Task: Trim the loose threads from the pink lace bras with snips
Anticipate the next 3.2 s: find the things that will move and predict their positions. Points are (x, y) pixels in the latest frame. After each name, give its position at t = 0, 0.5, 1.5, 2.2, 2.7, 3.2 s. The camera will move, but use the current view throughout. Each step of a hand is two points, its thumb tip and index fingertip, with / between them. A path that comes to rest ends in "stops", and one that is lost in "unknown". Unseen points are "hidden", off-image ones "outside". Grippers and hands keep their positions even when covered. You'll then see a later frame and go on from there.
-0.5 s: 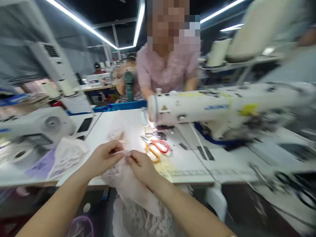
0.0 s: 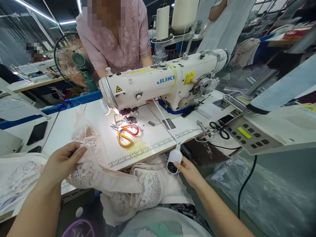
pale pink lace bra: (96, 174) (95, 178) (110, 201) (112, 204) (113, 187) (113, 204)
white corded handheld device: (174, 161) (159, 107) (148, 112) stops
left hand: (90, 147)/(86, 152) (86, 150)/(82, 156) (109, 170)/(107, 173) (79, 177)/(81, 177) (76, 183)/(68, 184) (70, 203)/(68, 206)
right hand: (177, 160)/(177, 158) (156, 108)/(153, 110) (112, 173)/(121, 180) (146, 187)/(143, 188) (154, 171)/(152, 166) (164, 182)/(164, 181)

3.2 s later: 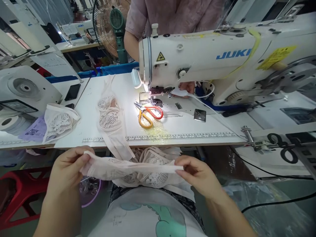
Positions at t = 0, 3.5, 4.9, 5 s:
pale pink lace bra: (126, 169) (100, 179) (104, 179) (104, 178)
left hand: (92, 154)/(90, 156) (62, 177)/(68, 171) (111, 136)/(110, 133) (116, 132)/(112, 127)
right hand: (178, 170)/(178, 170) (113, 172)/(114, 178) (108, 173)/(104, 174) (108, 174)/(104, 174)

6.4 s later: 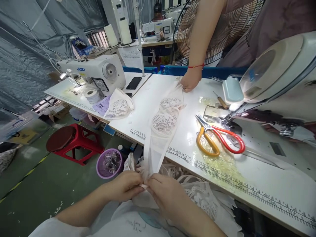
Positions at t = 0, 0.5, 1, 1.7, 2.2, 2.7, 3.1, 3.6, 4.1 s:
red and orange handled scissors: (216, 136) (216, 136) (216, 136) (216, 136) (216, 136) (216, 136) (211, 133) (184, 208) hidden
pale pink lace bra: (146, 196) (150, 190) (155, 190) (155, 189) (156, 189) (158, 188) (155, 187) (150, 187) (147, 190)
left hand: (144, 189)/(140, 192) (144, 180)/(147, 183) (156, 176)/(152, 177) (157, 174)/(148, 177) (157, 173)/(148, 176) (159, 173)/(155, 178) (156, 171)/(149, 176) (151, 170)/(148, 173) (151, 171)/(145, 174)
right hand: (150, 187)/(147, 190) (156, 179)/(152, 180) (164, 171)/(159, 175) (163, 170)/(157, 174) (162, 171)/(158, 175) (161, 172)/(160, 174) (210, 144)/(209, 143) (184, 223)/(181, 209) unknown

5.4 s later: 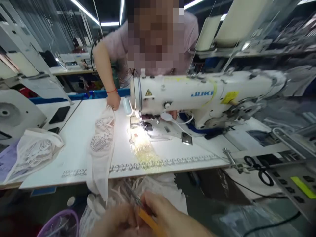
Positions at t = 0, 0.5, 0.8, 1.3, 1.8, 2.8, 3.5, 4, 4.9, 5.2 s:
red and orange handled scissors: (144, 212) (150, 215) (154, 217) (159, 220) (164, 213) (175, 211) (156, 183) (161, 201) (163, 217) (166, 208)
pale pink lace bra: (136, 232) (143, 222) (148, 223) (134, 234) outside (145, 228) (145, 233) (133, 232) (129, 232) (126, 230)
left hand: (138, 228)/(132, 232) (122, 222)/(122, 222) (133, 232)/(131, 229) (123, 229)/(118, 223) outside (136, 201)/(133, 181) (152, 212)/(146, 190) (143, 206)/(140, 208) (142, 207)/(137, 207) (136, 205)/(131, 208)

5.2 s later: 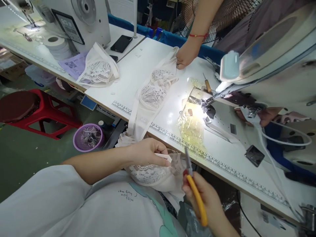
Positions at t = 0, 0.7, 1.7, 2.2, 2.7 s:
red and orange handled scissors: (193, 186) (174, 187) (207, 196) (197, 188) (189, 182)
pale pink lace bra: (154, 174) (148, 168) (158, 167) (150, 176) (148, 165)
left hand: (173, 166)/(164, 163) (146, 144)/(144, 144) (138, 136)/(136, 134) (135, 140)/(131, 140) (140, 133)/(135, 133)
right hand: (180, 182)/(185, 186) (164, 177)/(174, 183) (192, 184)/(196, 185) unknown

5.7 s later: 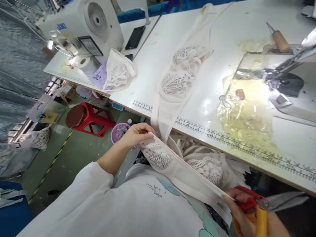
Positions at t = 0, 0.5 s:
pale pink lace bra: (175, 168) (176, 160)
left hand: (156, 136)/(151, 135) (156, 128)/(152, 126)

